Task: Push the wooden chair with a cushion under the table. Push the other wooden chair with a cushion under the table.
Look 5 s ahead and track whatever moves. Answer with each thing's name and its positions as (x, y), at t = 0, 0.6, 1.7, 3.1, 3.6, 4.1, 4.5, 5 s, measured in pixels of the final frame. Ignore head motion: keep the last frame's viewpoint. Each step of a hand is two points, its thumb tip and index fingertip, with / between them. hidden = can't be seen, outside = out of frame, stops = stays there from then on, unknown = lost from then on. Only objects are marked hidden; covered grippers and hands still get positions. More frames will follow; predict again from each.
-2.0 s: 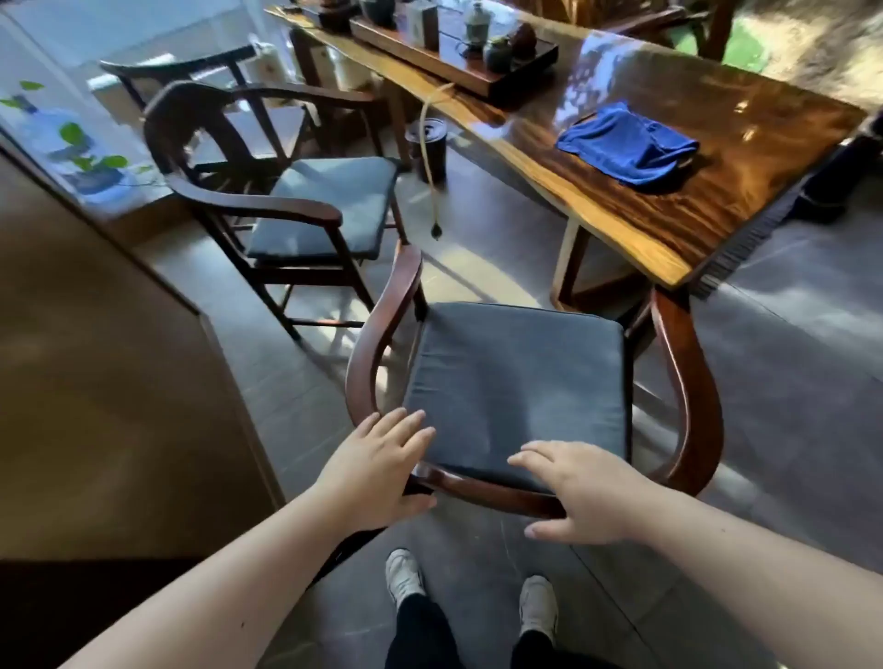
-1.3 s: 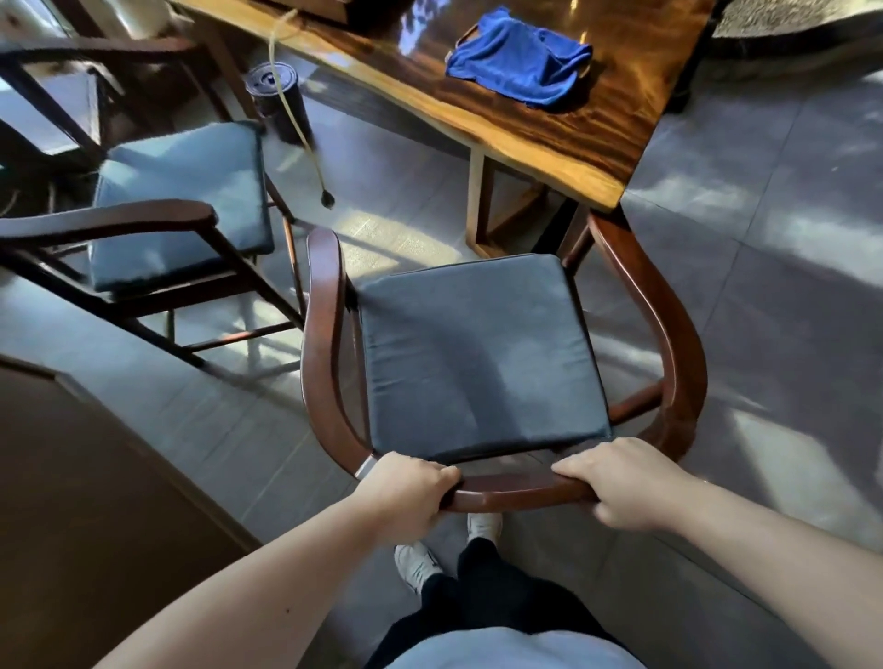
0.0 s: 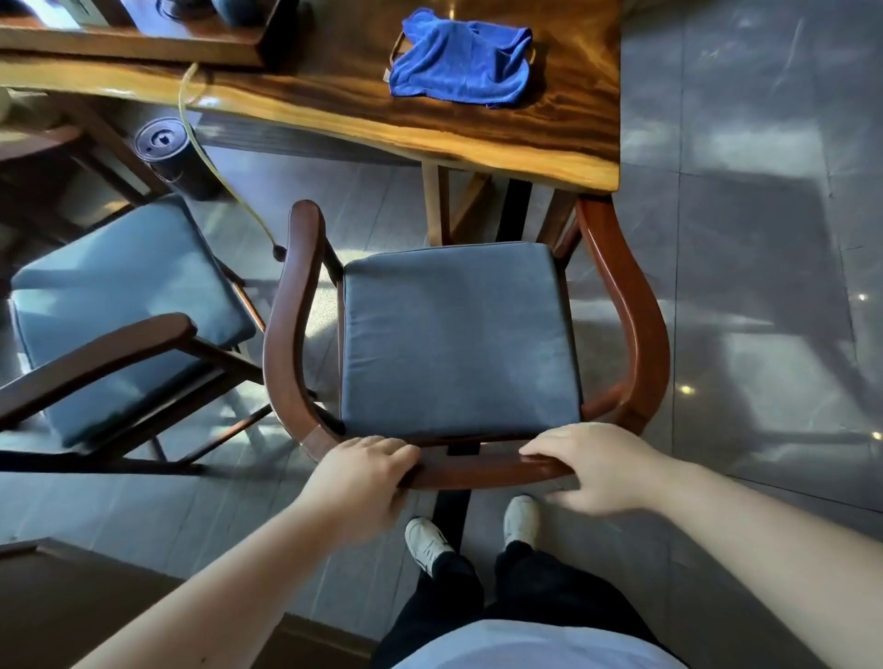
wooden armchair with blue cushion: (458, 345) (454, 344) (437, 324) (425, 267) stops
left hand: (402, 490)/(414, 464) (447, 483)/(438, 473) (385, 427)/(379, 414) (272, 447)/(241, 392) outside outside outside outside
right hand: (543, 494)/(518, 450) (585, 460)/(583, 449) (525, 431)/(539, 421) (367, 421)/(333, 359) (142, 423)/(123, 387) (6, 376)/outside outside (27, 419)/(15, 399)

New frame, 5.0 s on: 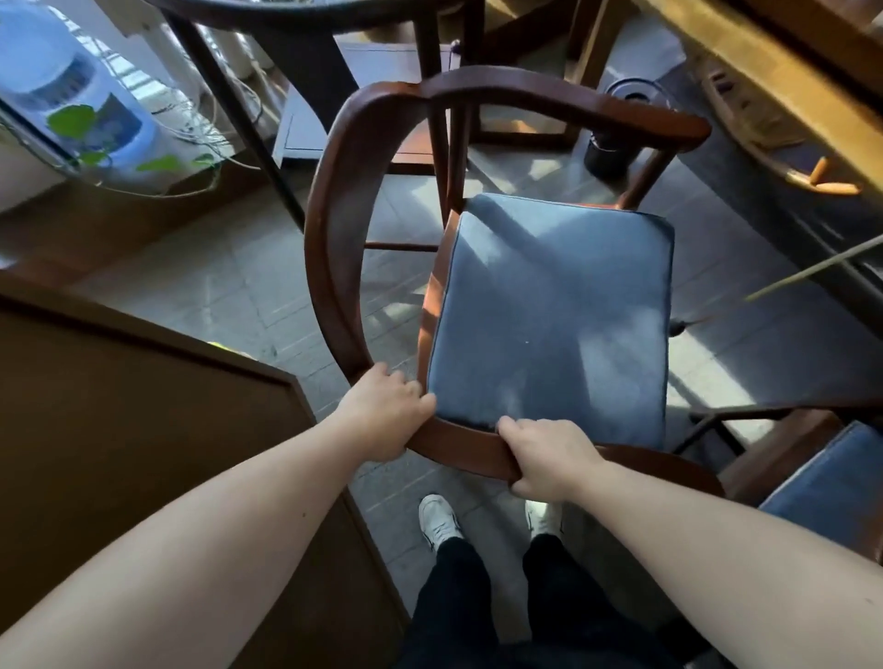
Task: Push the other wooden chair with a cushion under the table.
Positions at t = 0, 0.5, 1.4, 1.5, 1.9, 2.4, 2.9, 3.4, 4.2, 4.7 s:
wooden armchair with blue cushion: (549, 320) (568, 334) (600, 344) (597, 344) (591, 340) (575, 333) (568, 304) (575, 307) (576, 306) (587, 299)
left hand: (401, 426)/(414, 403) (475, 492)/(480, 465) (429, 452)/(466, 390) (409, 407)/(447, 365) (402, 316)/(414, 297) (394, 334)/(398, 321) (427, 363)/(430, 341) (437, 376)/(445, 345) (427, 331)/(425, 316) (434, 283)/(438, 265)
right hand: (514, 478)/(507, 437) (602, 519)/(585, 478) (609, 559)/(587, 505) (566, 554)/(553, 495) (497, 522)/(517, 506) (523, 542)/(530, 522) (595, 520)/(598, 500) (608, 521)/(604, 492) (500, 447)/(507, 425) (494, 395)/(511, 367)

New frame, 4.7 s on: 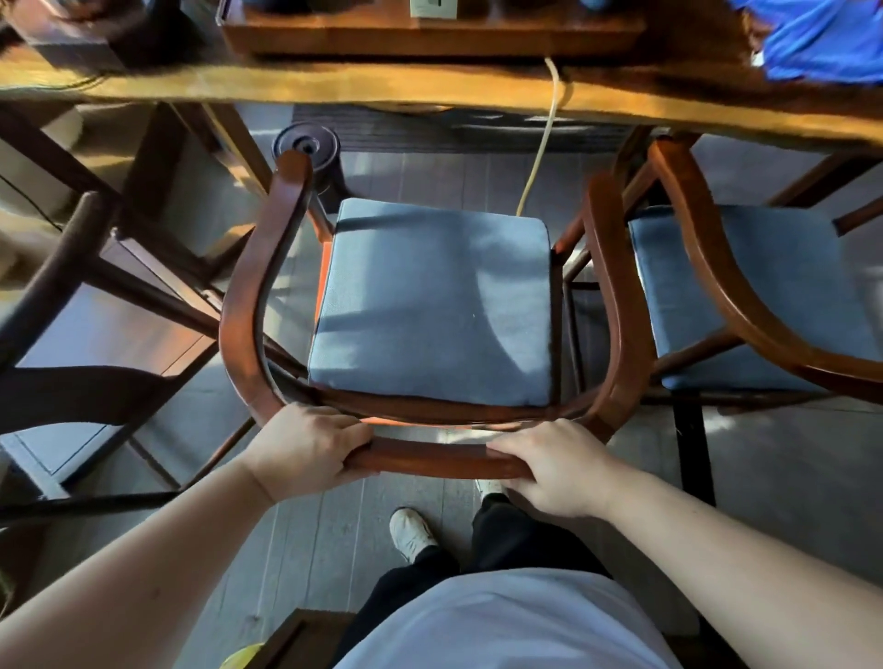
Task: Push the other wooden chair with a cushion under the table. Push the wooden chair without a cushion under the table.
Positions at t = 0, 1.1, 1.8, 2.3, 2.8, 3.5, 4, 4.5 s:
wooden armchair with blue cushion: (435, 306) (464, 281) (465, 283) (437, 264) stops
wooden chair without cushion: (97, 359) (97, 359) (97, 359) (97, 359) (97, 359) (97, 359) (27, 341) (16, 345)
left hand: (376, 464)/(357, 444) (463, 414)/(438, 394) (440, 427)/(433, 395) (361, 420)/(324, 359) (64, 504)/(5, 478) outside outside outside
right hand: (500, 477)/(483, 441) (581, 412)/(562, 397) (576, 429)/(555, 403) (439, 402)/(399, 345) (218, 419)/(162, 373) (27, 369)/outside (28, 358)/(30, 350) (24, 369)/(40, 352)

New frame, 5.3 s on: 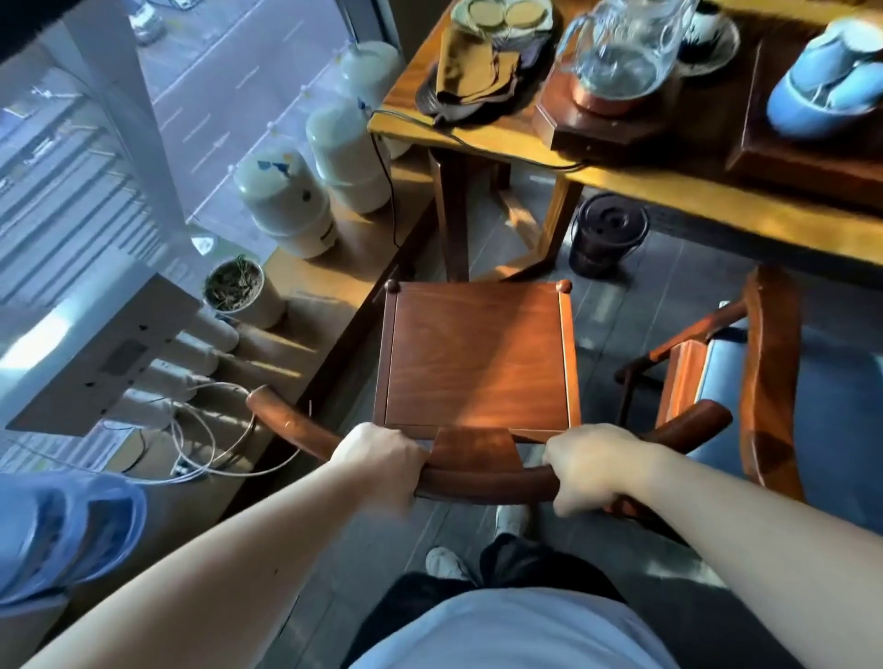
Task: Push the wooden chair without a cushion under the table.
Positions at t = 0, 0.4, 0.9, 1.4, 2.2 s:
wooden chair without cushion: (477, 361) (478, 361) (515, 364) (525, 358) (542, 356)
left hand: (403, 486)/(407, 474) (389, 475)/(391, 469) (404, 437)/(413, 434) (421, 414)/(424, 413) (448, 406)/(448, 408)
right hand: (556, 511)/(566, 487) (541, 514)/(545, 499) (539, 522)/(549, 512) (580, 499)/(572, 486) (616, 496)/(609, 485)

